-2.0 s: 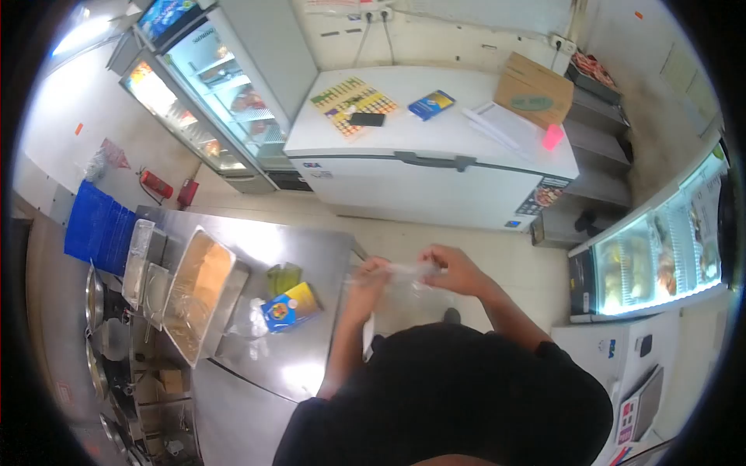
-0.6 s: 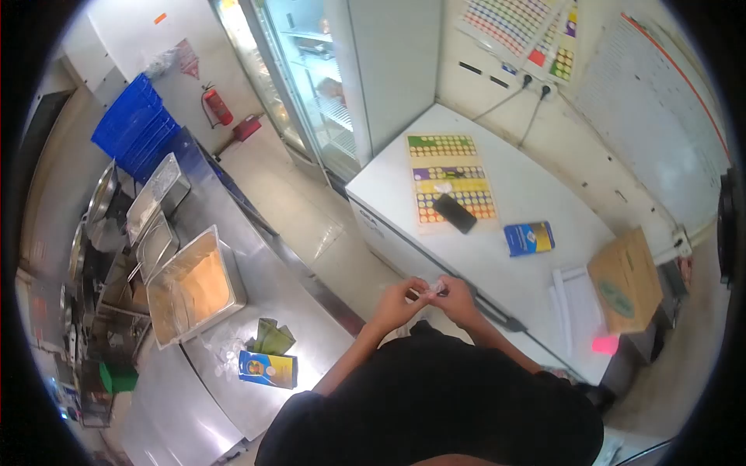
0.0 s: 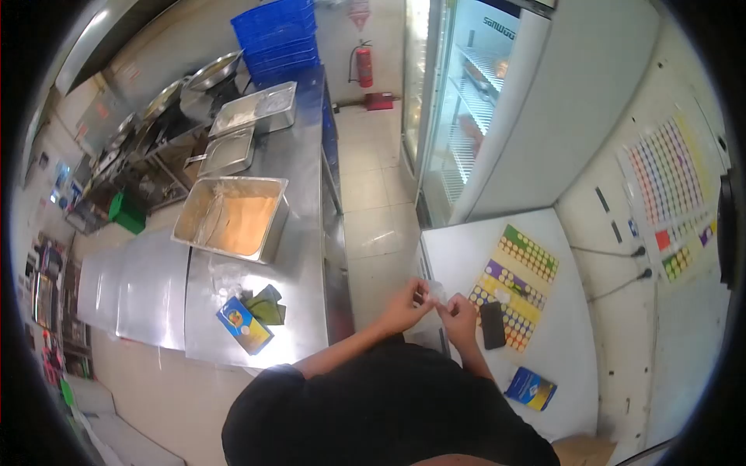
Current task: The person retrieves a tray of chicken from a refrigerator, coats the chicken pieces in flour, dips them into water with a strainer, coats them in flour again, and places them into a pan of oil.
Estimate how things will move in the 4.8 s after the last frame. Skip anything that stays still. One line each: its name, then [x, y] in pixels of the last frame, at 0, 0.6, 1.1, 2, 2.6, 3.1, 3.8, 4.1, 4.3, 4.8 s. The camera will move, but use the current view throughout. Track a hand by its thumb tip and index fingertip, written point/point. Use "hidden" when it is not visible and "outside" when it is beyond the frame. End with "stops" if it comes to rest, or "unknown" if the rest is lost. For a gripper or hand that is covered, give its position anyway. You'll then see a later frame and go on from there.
left hand: [433, 300]/[426, 295] [373, 193]/[372, 188] [323, 137]/[322, 133] [380, 50]/[378, 44] [393, 31]/[394, 28] [391, 35]/[393, 32] [386, 53]/[387, 51] [386, 57]/[388, 57] [383, 54]/[385, 54] [394, 56]/[394, 58]
right hand: [439, 306]/[451, 313] [391, 185]/[396, 170] [333, 147]/[329, 146] [388, 45]/[382, 48] [400, 20]/[406, 21] [401, 21]/[409, 22] [409, 44]/[431, 44] [413, 50]/[436, 60] [404, 47]/[428, 51] [426, 87]/[432, 96]

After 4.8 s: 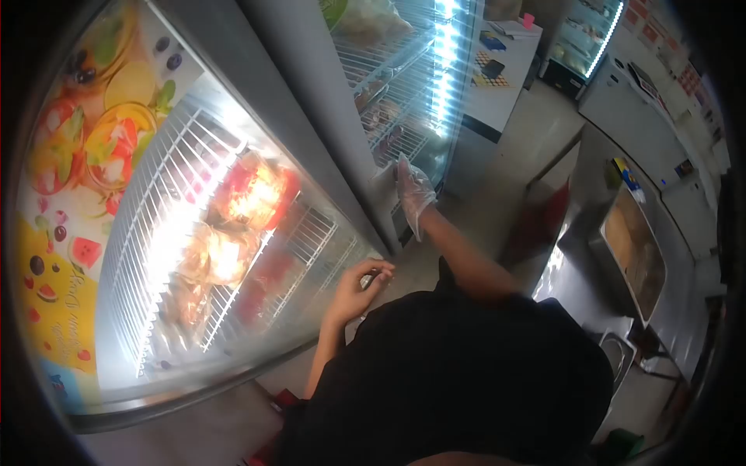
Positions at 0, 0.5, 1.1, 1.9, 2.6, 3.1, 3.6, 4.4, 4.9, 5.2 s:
glass refrigerator door: [408, 87] [550, 129] [577, 96] [583, 45] stops
metal tray of chicken wings: [403, 51] [403, 51] [401, 47] [390, 50] [422, 67] [497, 108] [525, 133] [543, 139] [424, 70] [374, 5]
plastic-wrapped tray of pale chicken pieces: hidden hidden hidden hidden hidden [421, 57] [422, 52] [503, 91] [523, 113] [520, 122]
left hand: [384, 276]/[391, 268] [424, 222]/[428, 214] [407, 52]/[395, 65] [401, 55]/[377, 72] [430, 87]/[426, 88] [412, 85]/[413, 88] [421, 60]/[420, 62] [473, 125]/[469, 116] [490, 159]/[485, 153] [485, 167]/[481, 165]
right hand: [397, 175]/[399, 167] [555, 200]/[539, 190] [601, 207]/[591, 199] [491, 80]/[478, 83] [459, 55]/[452, 57] [557, 125]/[550, 122] [575, 161]/[567, 160] [564, 148]/[554, 147] [545, 130]/[529, 132] [539, 123]/[517, 128]

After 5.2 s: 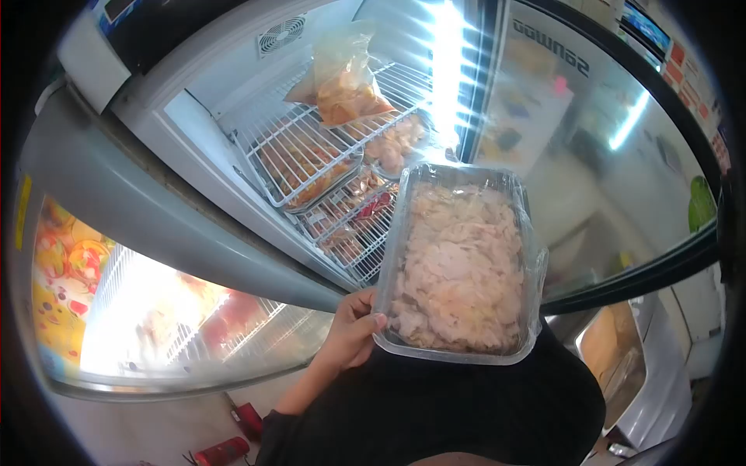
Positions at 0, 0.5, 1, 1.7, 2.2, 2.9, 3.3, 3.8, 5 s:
glass refrigerator door: [594, 169] [550, 229] [533, 106] stops
plastic-wrapped tray of pale chicken pieces: [458, 263] [449, 311] [426, 349] [424, 381] [428, 390] [426, 384] stops
left hand: [387, 317]/[392, 308] [373, 324]/[381, 313] [373, 319]/[386, 321] [363, 381]/[369, 377] [469, 339]/[470, 338] [474, 363]/[473, 358] stops
right hand: [511, 240]/[488, 239] [516, 333]/[485, 316] [428, 371]/[430, 374] [420, 404]/[439, 413] [454, 359]/[458, 365] [466, 348]/[455, 355] [446, 346]/[446, 353] [409, 371]/[403, 369] [319, 429]/[321, 423]

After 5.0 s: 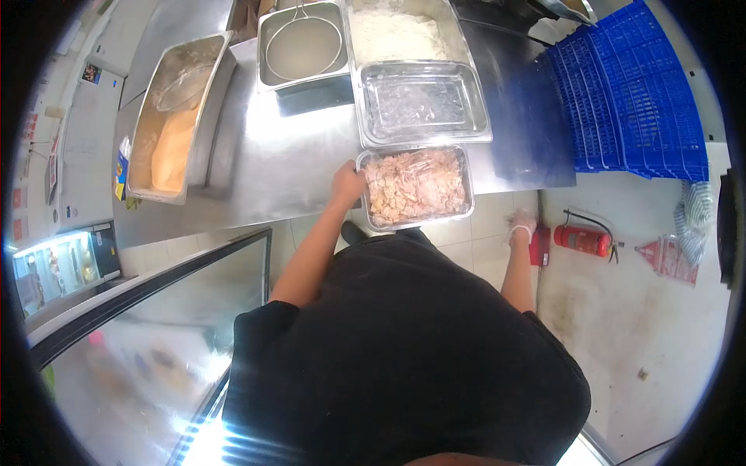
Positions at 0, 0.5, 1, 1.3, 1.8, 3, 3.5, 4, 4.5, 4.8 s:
plastic-wrapped tray of pale chicken pieces: [415, 186] [414, 186] [415, 187] [415, 186] [414, 186] [417, 187] [415, 187] [412, 165] [407, 172] [420, 185]
handful of raw chicken pieces: hidden hidden hidden hidden hidden [383, 193] [405, 177] [477, 242] [540, 244] [458, 19]
right hand: [517, 208]/[512, 212] [373, 206]/[377, 187] [374, 192]/[371, 174] [380, 196]/[375, 184] [391, 199]/[378, 179] [379, 203]/[374, 193] [399, 183]/[393, 172] [509, 260]/[476, 161] [598, 193]/[562, 123] [459, 12]/[445, 9]

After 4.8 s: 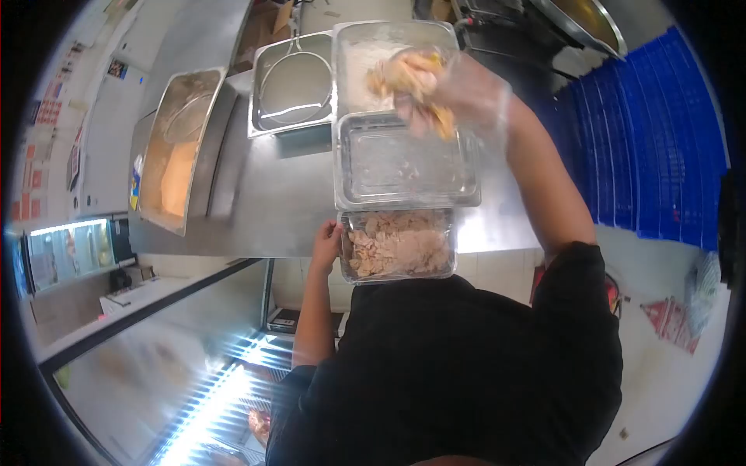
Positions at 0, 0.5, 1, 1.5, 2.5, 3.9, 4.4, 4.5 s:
handful of raw chicken pieces: [414, 87] [381, 80] stops
handful of raw chicken pieces: hidden hidden hidden hidden hidden hidden [363, 238] [379, 232]
right hand: [392, 94]/[384, 83] [385, 52]/[389, 42] [402, 36]/[405, 24] [363, 246]/[365, 235] [361, 238]/[367, 220] [348, 259]/[347, 230] [354, 246]/[360, 228] [358, 246]/[370, 225]

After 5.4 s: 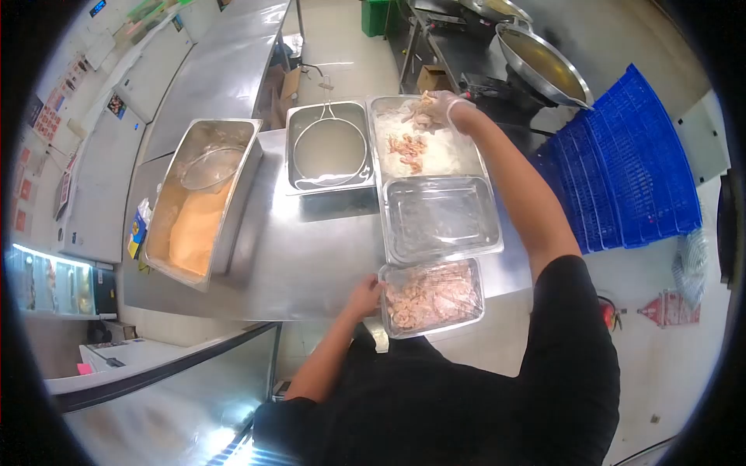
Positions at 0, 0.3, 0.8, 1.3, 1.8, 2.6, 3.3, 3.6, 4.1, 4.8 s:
handful of raw chicken pieces: [422, 112] [402, 133] hidden hidden hidden hidden hidden hidden hidden hidden
handful of raw chicken pieces: hidden hidden hidden hidden hidden hidden [395, 307] [404, 312] [466, 190] [470, 146]
left hand: [382, 283]/[378, 287] [383, 283]/[377, 281] [382, 283]/[379, 281] [384, 283]/[383, 287] [384, 284]/[383, 287] [385, 283]/[384, 286] [385, 283]/[385, 286] [386, 284]/[384, 286] [384, 283]/[382, 287] [392, 308]/[383, 302]
right hand: [414, 109]/[414, 107] [436, 110]/[429, 101] [441, 132]/[439, 124] [391, 297]/[390, 285] [406, 315]/[401, 300] [391, 310]/[391, 297] [390, 309]/[393, 291] [407, 306]/[398, 303] [466, 172]/[455, 173] [460, 292]/[445, 281]

